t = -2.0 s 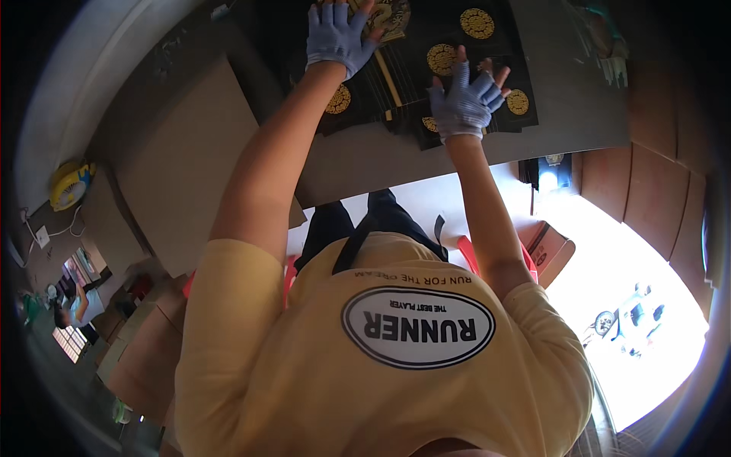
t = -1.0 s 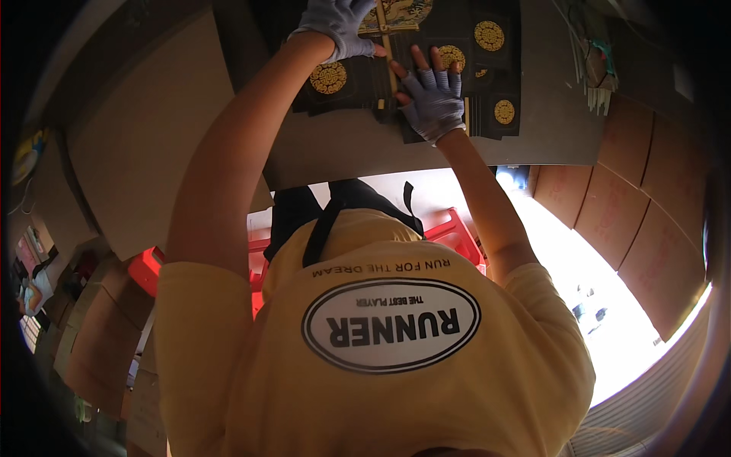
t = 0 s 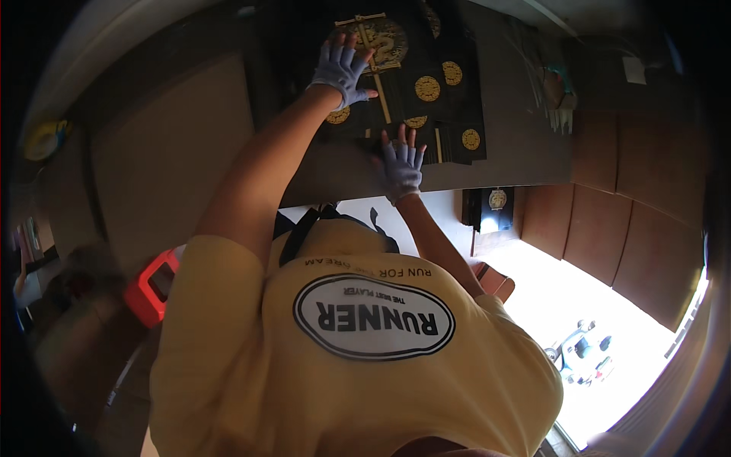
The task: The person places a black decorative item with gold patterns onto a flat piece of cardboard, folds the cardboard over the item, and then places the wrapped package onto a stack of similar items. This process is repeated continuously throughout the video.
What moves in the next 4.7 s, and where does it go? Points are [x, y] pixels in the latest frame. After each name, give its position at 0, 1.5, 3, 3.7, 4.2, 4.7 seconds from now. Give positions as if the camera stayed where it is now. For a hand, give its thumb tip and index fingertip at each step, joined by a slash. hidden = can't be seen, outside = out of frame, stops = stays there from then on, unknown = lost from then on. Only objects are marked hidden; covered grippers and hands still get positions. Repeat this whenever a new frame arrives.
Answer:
black and gold paper garment with cardboard backing: [171, 154] [170, 181] [182, 186] [184, 177] stops
left hand: [373, 93]/[368, 49] [120, 184]/[121, 182] [173, 159]/[166, 142] [211, 235]/[199, 197] stops
right hand: [373, 160]/[384, 131] [230, 117]/[242, 80] [188, 170]/[188, 141] [198, 173]/[192, 148] [215, 226]/[207, 202] [198, 79]/[197, 59]

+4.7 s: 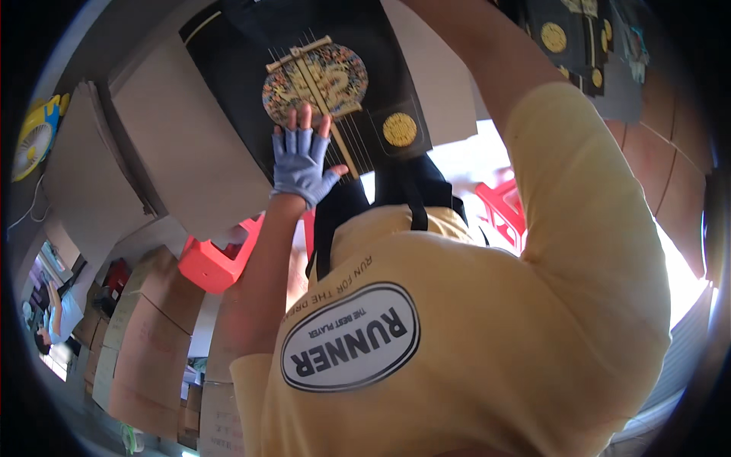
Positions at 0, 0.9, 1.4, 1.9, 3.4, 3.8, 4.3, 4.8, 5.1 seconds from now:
black and gold paper garment with cardboard backing: [311, 78] [317, 83] [311, 88] outside outside stops
black and gold paper garment with cardboard backing: [188, 149] [188, 149] [188, 149] [188, 149] [271, 105] [297, 80] [311, 79] [297, 74] [292, 69]
left hand: [346, 168]/[326, 114] [389, 142]/[366, 113] [377, 144]/[357, 115] [472, 115]/[471, 71] [301, 139]/[278, 118] [183, 146]/[178, 153] [299, 52]/[268, 29] [272, 57]/[254, 33] [282, 61]/[261, 35]
right hand: outside [169, 81]/[152, 67] [312, 126]/[299, 104] [525, 50]/[527, 30] [435, 8]/[454, 4] outside [322, 17]/outside [310, 44]/[309, 8] [307, 50]/[306, 12]

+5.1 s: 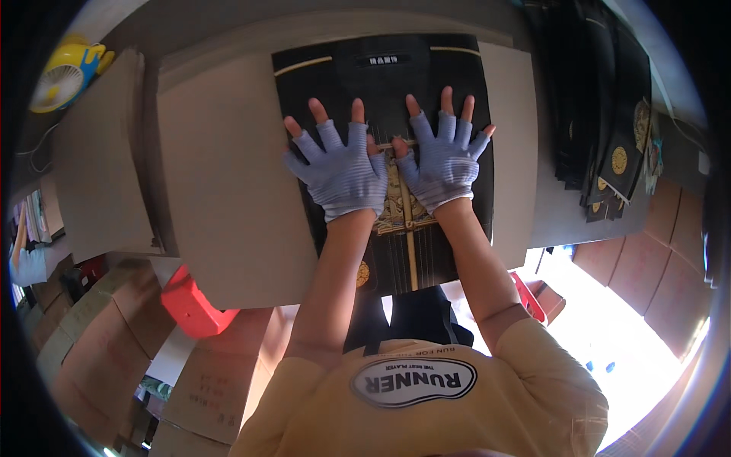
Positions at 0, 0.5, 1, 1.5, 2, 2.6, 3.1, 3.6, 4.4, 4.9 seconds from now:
black and gold paper garment with cardboard backing: [394, 166] [392, 163] [395, 159] [406, 170] [397, 177] [618, 123] [610, 85] [630, 106] stops
black and gold paper garment with cardboard backing: [228, 189] [228, 189] [228, 189] [228, 189] [228, 189] [228, 189] [228, 189] [228, 189] [387, 162] [419, 193]
left hand: [367, 141]/[357, 104] [404, 200]/[395, 165] [406, 193]/[395, 161] [444, 239]/[425, 204] [439, 234]/[416, 208] [596, 195]/[613, 163] [610, 125]/[608, 98] [498, 236]/[513, 208] [242, 211]/[220, 206] [353, 156]/[316, 115]
right hand: [397, 141]/[410, 98] [435, 4]/outside [485, 276]/[488, 243] [246, 119]/[227, 89] [391, 226]/[387, 200] [619, 183]/[635, 162] [613, 103]/[618, 94] [556, 180]/[564, 152] [543, 132]/[544, 125] [512, 147]/[501, 90]

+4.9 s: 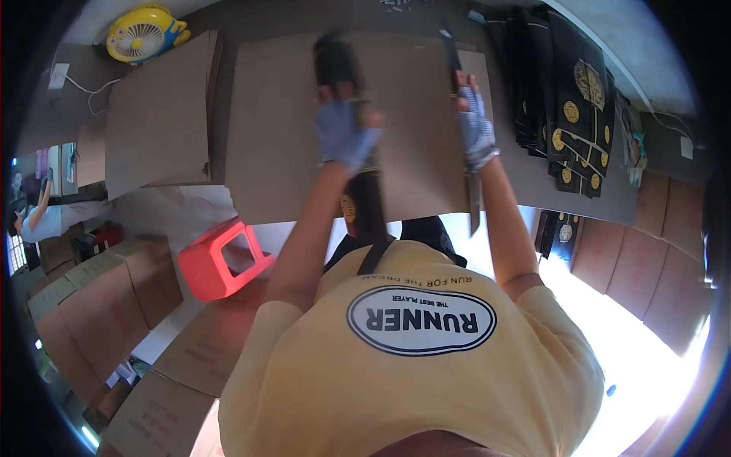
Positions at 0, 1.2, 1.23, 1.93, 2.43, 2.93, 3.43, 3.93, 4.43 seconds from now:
black and gold paper garment with cardboard backing: [405, 135] [401, 155] [402, 154] [389, 141] [407, 149] [406, 143] [395, 146] [396, 141] [431, 121]
left hand: [365, 112]/[345, 85] [374, 121]/[365, 98] [374, 121]/[365, 98] [399, 175]/[394, 148] [414, 188]/[407, 160] [419, 182]/[411, 157] [405, 188]/[401, 160] [403, 187]/[399, 159] [430, 168]/[429, 140]
right hand: [461, 100]/[458, 74] [397, 122]/[402, 97] [397, 122]/[402, 97] [394, 115]/[400, 89] [297, 69]/[293, 47] [319, 255]/[303, 252] [409, 90]/[411, 65] [463, 230]/[463, 213] [480, 177]/[491, 161]

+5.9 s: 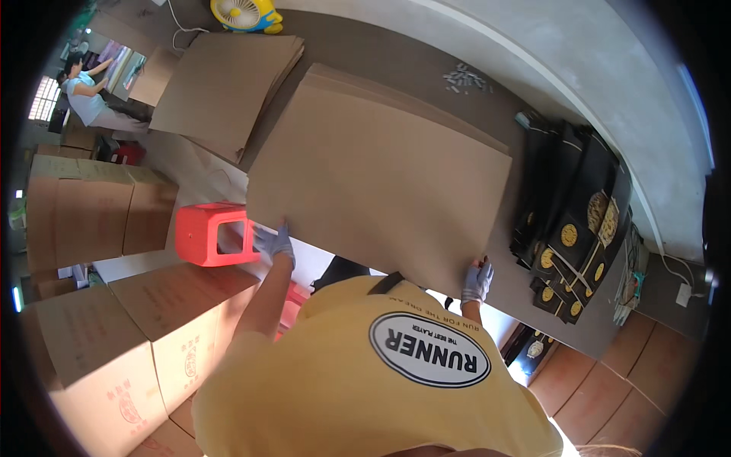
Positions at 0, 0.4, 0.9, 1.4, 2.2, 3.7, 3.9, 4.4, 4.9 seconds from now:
black and gold paper garment with cardboard backing: [383, 177] [370, 157] [376, 151] [376, 158] [387, 166] [409, 172] [404, 167] [388, 174] [392, 170]
stack of brown cardboard sheets: [383, 181] [372, 162] [375, 155] [320, 137] stops
left hand: [287, 213]/[269, 211] [301, 189]/[318, 198] [300, 181]/[309, 201] [311, 173]/[309, 152] [313, 165]/[306, 144] [296, 129]/[286, 131] [320, 133]/[306, 120] [337, 121]/[336, 98] [400, 154]/[397, 126]
right hand: [474, 259]/[484, 252] [477, 248]/[482, 255] [477, 227]/[488, 238] [480, 214]/[497, 225] [511, 224]/[516, 227] [532, 235]/[536, 235] [529, 234]/[535, 237] [505, 200]/[517, 186] [418, 165]/[437, 143]

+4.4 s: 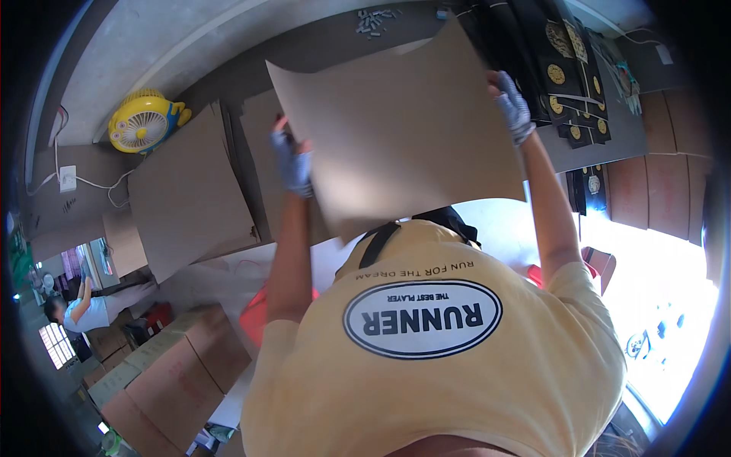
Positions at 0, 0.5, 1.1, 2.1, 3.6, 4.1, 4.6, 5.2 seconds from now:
left hand: [314, 139]/[294, 123] [381, 122]/[359, 103] [366, 112]/[347, 95] [370, 118]/[358, 101] [383, 120]/[355, 102] [407, 146]/[391, 123] [437, 167]/[414, 146] [432, 166]/[407, 146]
right hand: [493, 89]/[490, 71] [407, 118]/[405, 88] [396, 129]/[396, 99] [391, 140]/[391, 110] [390, 147]/[391, 117] [405, 131]/[396, 113] [291, 80]/[285, 60] [352, 241]/[341, 238]

